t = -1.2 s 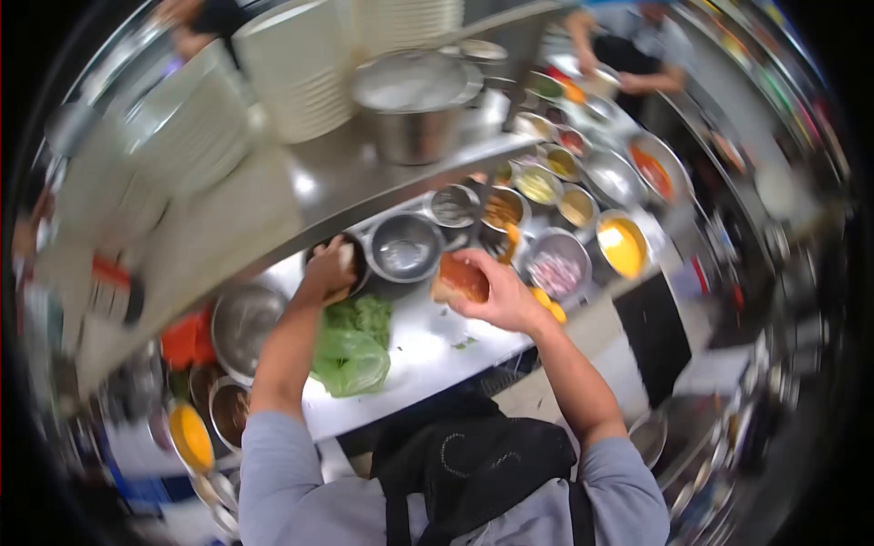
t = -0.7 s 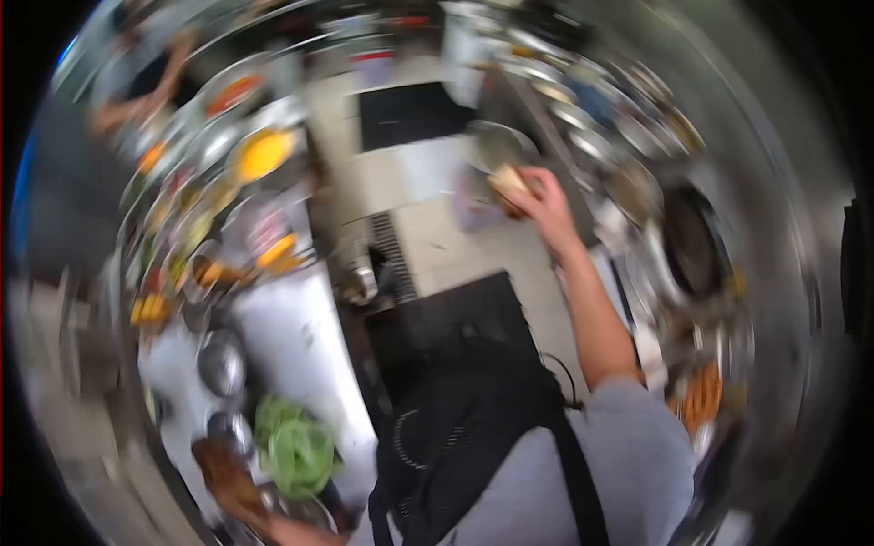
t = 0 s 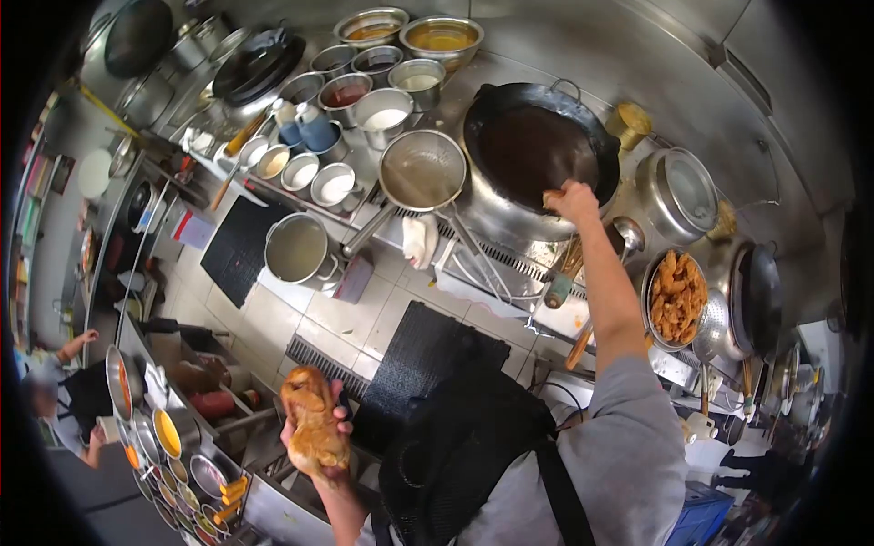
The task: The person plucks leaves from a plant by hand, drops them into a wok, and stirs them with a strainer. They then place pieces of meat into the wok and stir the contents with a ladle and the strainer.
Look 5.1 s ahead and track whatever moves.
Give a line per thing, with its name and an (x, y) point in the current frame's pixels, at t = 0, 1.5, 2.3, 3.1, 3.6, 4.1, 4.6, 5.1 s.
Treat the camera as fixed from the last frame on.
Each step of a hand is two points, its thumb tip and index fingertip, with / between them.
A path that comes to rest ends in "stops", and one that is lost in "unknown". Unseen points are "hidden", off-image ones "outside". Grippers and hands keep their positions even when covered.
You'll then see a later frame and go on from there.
block of pork belly: (553, 201) (528, 187) (510, 169) (510, 169) (510, 169) hidden hidden hidden
large golden-brown piece of poultry: (314, 423) (542, 159) stops
long-handled mesh strainer: (422, 169) (422, 169) (422, 169) (408, 171) (489, 118) (517, 164) (504, 161) (549, 184)
left hand: (284, 413)/(306, 377) (544, 205)/(539, 201) (416, 337)/(415, 328) (443, 293)/(444, 279) (374, 264)/(387, 237) (356, 201)/(391, 185) (359, 137)/(391, 133) (428, 180)/(447, 171)
right hand: (547, 194)/(565, 184) (528, 179)/(537, 175) (496, 297)/(504, 270) (593, 330)/(600, 318) (631, 381)/(636, 374) (644, 397)/(648, 391) (651, 397)/(655, 392) (635, 398)/(639, 394)

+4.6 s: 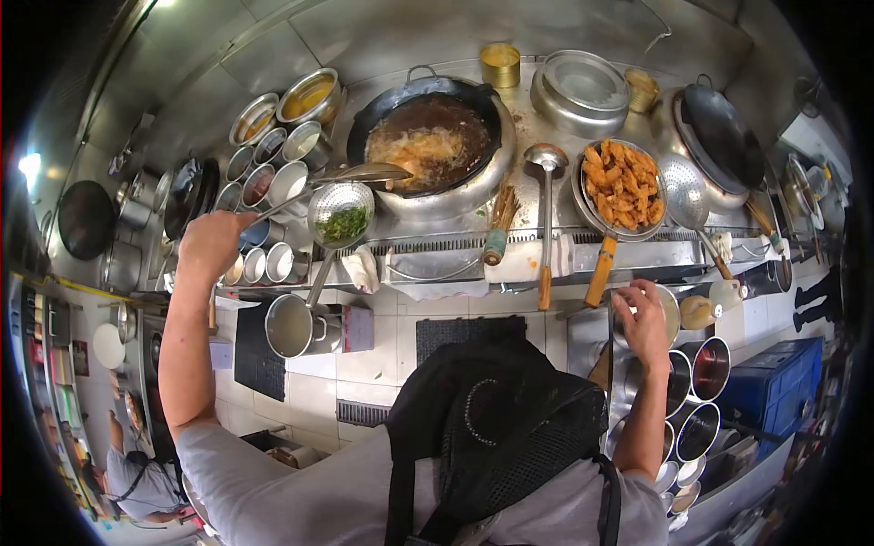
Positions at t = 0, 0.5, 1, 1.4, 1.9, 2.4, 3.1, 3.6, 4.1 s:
long-handled mesh strainer: (366, 173) (423, 165) (417, 130) (436, 123) (420, 141) (406, 150) stops
left hand: (231, 230)/(252, 214) (305, 226)/(320, 210) (313, 231)/(326, 203) (368, 203)/(372, 181) (368, 231)/(357, 210) (337, 259)/(311, 245) (385, 389)/(380, 385) (396, 325)/(370, 305) outside
right hand: (619, 296)/(624, 288) (603, 305)/(608, 298) (598, 309)/(603, 303) (560, 309)/(566, 299) (498, 331)/(502, 320) (454, 314)/(455, 302) (413, 331)/(417, 322) (400, 335)/(403, 349) (362, 420)/(365, 420)

